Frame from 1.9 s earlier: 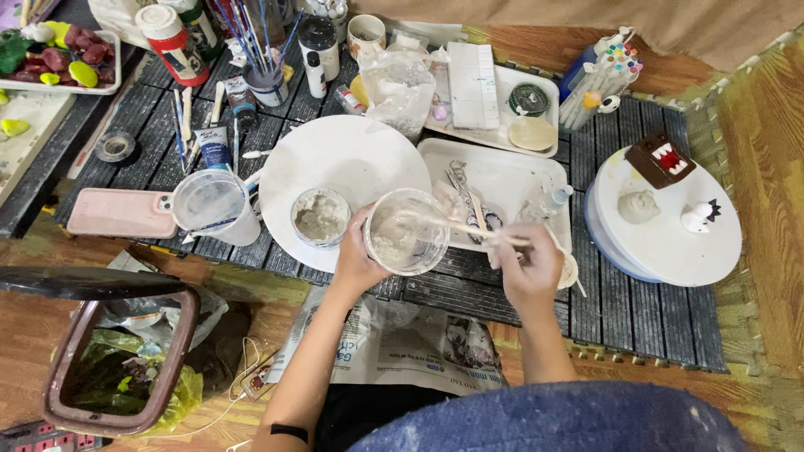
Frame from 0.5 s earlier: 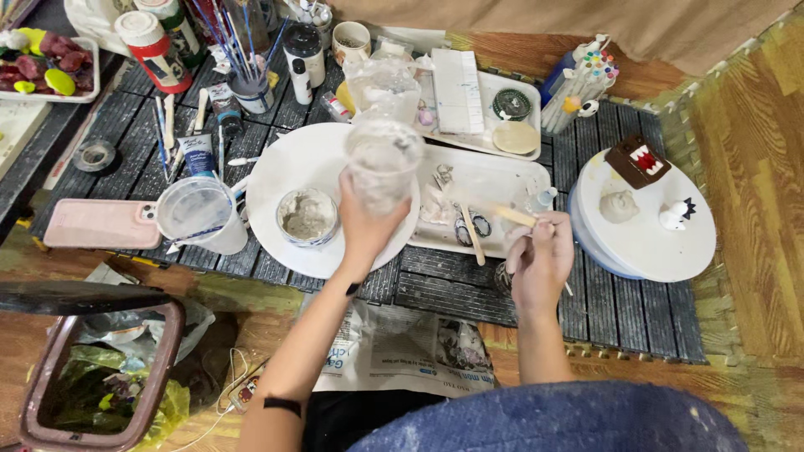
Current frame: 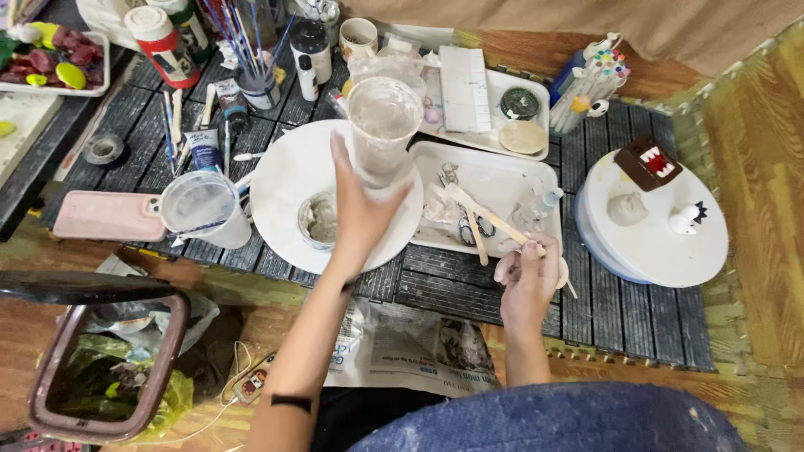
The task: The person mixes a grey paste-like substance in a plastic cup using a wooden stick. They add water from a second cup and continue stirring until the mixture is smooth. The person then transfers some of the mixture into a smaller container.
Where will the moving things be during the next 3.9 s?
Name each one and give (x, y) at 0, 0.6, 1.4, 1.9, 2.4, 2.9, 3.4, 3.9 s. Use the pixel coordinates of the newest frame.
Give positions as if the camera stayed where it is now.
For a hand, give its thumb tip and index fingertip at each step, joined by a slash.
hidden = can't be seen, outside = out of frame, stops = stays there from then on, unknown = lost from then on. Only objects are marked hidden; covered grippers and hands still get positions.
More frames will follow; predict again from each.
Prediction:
small blue-and-white jar of paste: (319, 220) (333, 232) (351, 232) (348, 229) (344, 229) (343, 231) (342, 232) (350, 232)
wooden stirring stick: (492, 218) (405, 232) (405, 210) (408, 209) (407, 242) (381, 219) (369, 236) (378, 231)
left hand: (406, 183)/(338, 128) (355, 257)/(309, 206) (362, 261)/(334, 202) (361, 257)/(332, 198) (364, 250)/(323, 203) (364, 252)/(324, 202) (360, 257)/(325, 201) (364, 257)/(332, 201)
right hand: (532, 243)/(526, 239) (437, 240)/(432, 236) (429, 217)/(428, 209) (441, 214)/(439, 211) (441, 253)/(441, 256) (412, 225)/(410, 224) (404, 231)/(398, 229) (402, 232)/(395, 230)

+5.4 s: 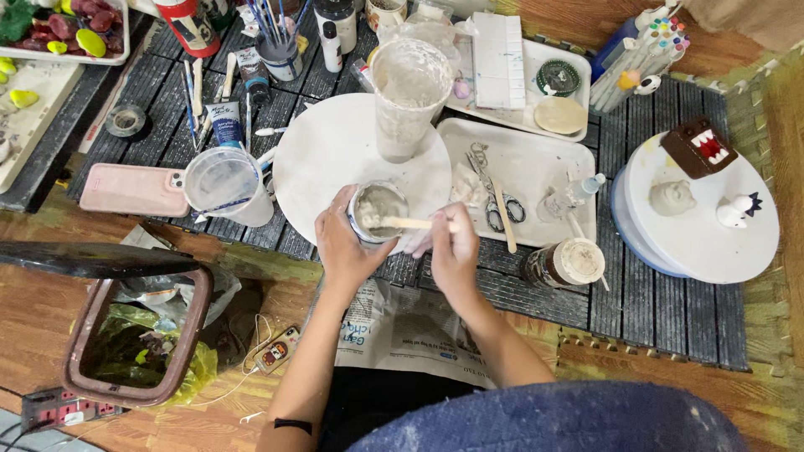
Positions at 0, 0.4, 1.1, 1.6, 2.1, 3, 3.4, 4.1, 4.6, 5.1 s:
small blue-and-white jar of paste: (378, 212) (375, 214) (381, 215) (380, 214) (383, 213) (387, 213) (385, 214) (381, 213) (384, 213) (346, 160)
wooden stirring stick: (408, 223) (419, 210) (417, 226) (405, 223) (431, 202) (421, 198) (410, 216) (419, 216) (412, 205) (374, 134)
left hand: (396, 236)/(350, 190) (393, 239)/(351, 192) (391, 238)/(353, 189) (391, 239)/(351, 189) (390, 239)/(350, 188) (392, 237)/(353, 188) (393, 236)/(353, 189) (394, 237)/(350, 187) (398, 236)/(352, 196) (354, 179)/(301, 147)
right hand: (440, 214)/(432, 221) (433, 214)/(434, 211) (433, 208)/(431, 221) (421, 220)/(414, 219) (438, 204)/(437, 199) (423, 205)/(423, 199) (416, 214)/(417, 204) (427, 209)/(424, 210) (425, 197)/(420, 203) (406, 221)/(402, 215)

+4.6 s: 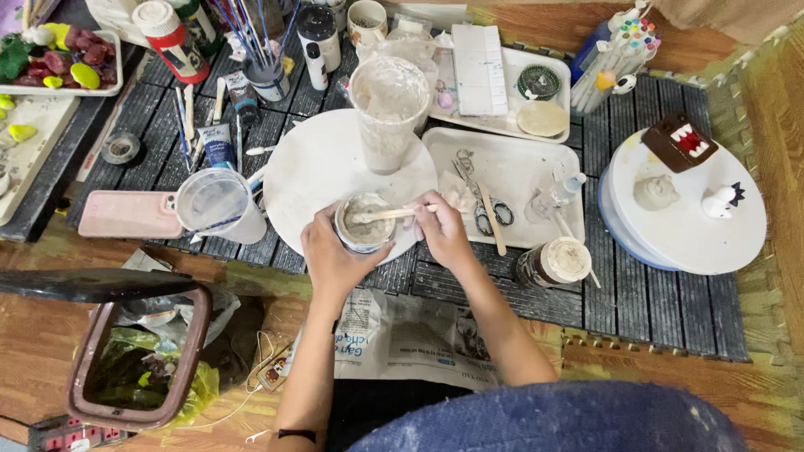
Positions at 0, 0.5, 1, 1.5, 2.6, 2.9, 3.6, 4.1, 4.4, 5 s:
tall clear plastic cup of grey paste: (388, 110) (388, 110) (388, 110) (403, 188) (373, 199) (375, 197) (364, 207) (365, 213) stops
small blue-and-white jar of paste: (364, 223) (321, 175) (343, 141) stops
wooden stirring stick: (393, 215) (349, 150) stops
left hand: (390, 246)/(343, 208) (344, 191)/(291, 163) (414, 211)/(371, 176) (403, 234)/(387, 186) (369, 230)/(359, 206) (377, 230)/(354, 201) (395, 228)/(345, 198) (387, 230)/(351, 200) (378, 226)/(351, 203) (395, 253)/(320, 210)
right hand: (416, 206)/(411, 212) (399, 230)/(395, 225) (414, 272)/(401, 268) (395, 243)/(414, 184) (380, 233)/(381, 211) (385, 233)/(382, 208) (374, 257)/(369, 227) (372, 257)/(371, 214) (373, 257)/(371, 216) (382, 264)/(390, 176)

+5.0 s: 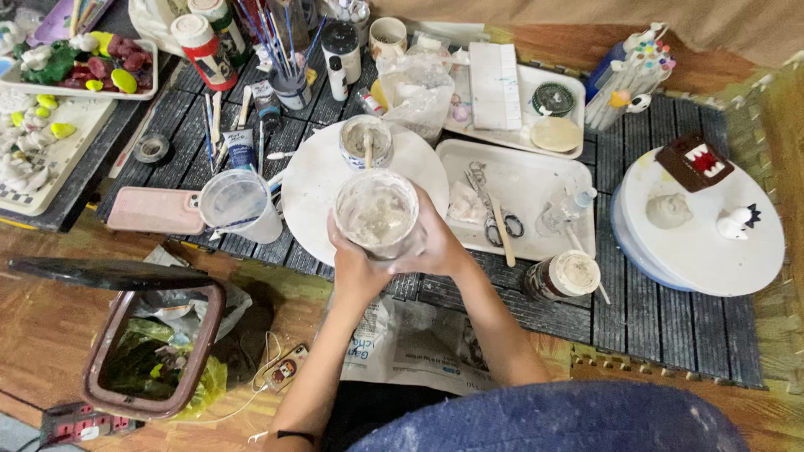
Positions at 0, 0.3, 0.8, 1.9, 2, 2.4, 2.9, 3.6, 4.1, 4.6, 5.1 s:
tall clear plastic cup of grey paste: (377, 215) (385, 212) (404, 206) (385, 225) (386, 226) (385, 234) (383, 225) (387, 235) (377, 221) (339, 210) (345, 211)
left hand: (406, 256)/(334, 212) (406, 251)/(343, 205) (410, 252)/(380, 215) (408, 247)/(368, 217) (406, 247)/(369, 217) (412, 250)/(340, 213) (412, 239)/(346, 210) (401, 255)/(373, 219) (393, 257)/(358, 215) (353, 261)/(333, 229) (356, 255)/(343, 231)
right hand: (392, 267)/(403, 180) (376, 242)/(400, 166) (388, 236)/(420, 166) (385, 242)/(393, 212) (384, 241)/(391, 214) (384, 255)/(397, 194) (374, 252)/(398, 187) (378, 268)/(393, 204) (380, 270)/(386, 218) (357, 267)/(360, 206) (360, 255)/(362, 207)

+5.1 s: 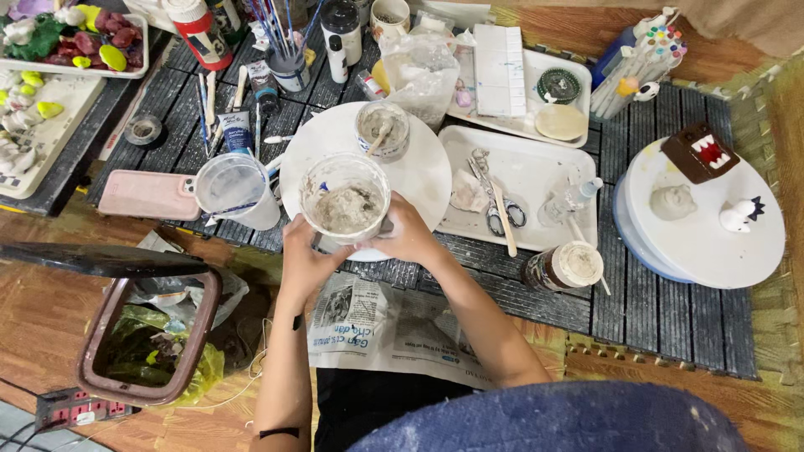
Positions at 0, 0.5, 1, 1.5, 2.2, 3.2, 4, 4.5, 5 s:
tall clear plastic cup of grey paste: (344, 201) (366, 212) (361, 213) (365, 215) (363, 216) (399, 207) (411, 195) (411, 196) (430, 190)
left hand: (356, 246)/(342, 222) (364, 246)/(352, 219) (361, 252)/(339, 214) (359, 242)/(345, 212) (346, 229)/(339, 208) (387, 230)/(361, 208) (409, 251)/(388, 198) (419, 245)/(406, 196) (427, 252)/(406, 202)
right hand: (359, 246)/(362, 197) (372, 241)/(378, 198) (372, 249)/(367, 209) (375, 232)/(376, 207) (370, 227)/(374, 203) (347, 232)/(372, 206) (389, 225)/(415, 168) (397, 227)/(421, 167) (418, 206)/(443, 159)

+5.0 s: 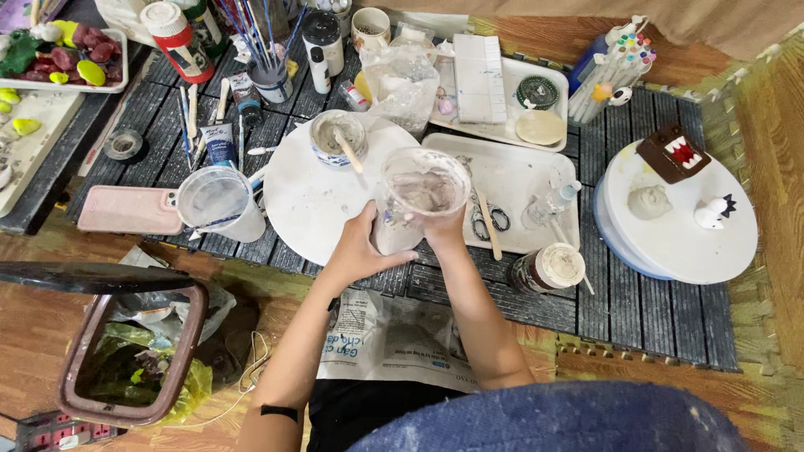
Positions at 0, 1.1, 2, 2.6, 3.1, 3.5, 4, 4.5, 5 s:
tall clear plastic cup of grey paste: (417, 196) (386, 204) (393, 208) (392, 209) (391, 209) (391, 208) (300, 204) (306, 201) (359, 245)
wooden stirring stick: (348, 152) (348, 152) (348, 152) (348, 152) (348, 152) (348, 152) (348, 152) (388, 138) (363, 243)
left hand: (415, 257)/(393, 208) (401, 246)/(377, 196) (408, 245)/(373, 190) (408, 247)/(372, 192) (406, 246)/(370, 190) (407, 247)/(371, 189) (346, 228)/(294, 188) (346, 237)/(302, 197) (370, 252)/(342, 206)
right hand: (405, 211)/(429, 165) (375, 246)/(398, 181) (386, 230)/(409, 188) (385, 246)/(409, 181) (379, 249)/(397, 189) (378, 249)/(397, 190) (372, 189)/(401, 148) (413, 126)/(407, 123) (385, 255)/(379, 244)

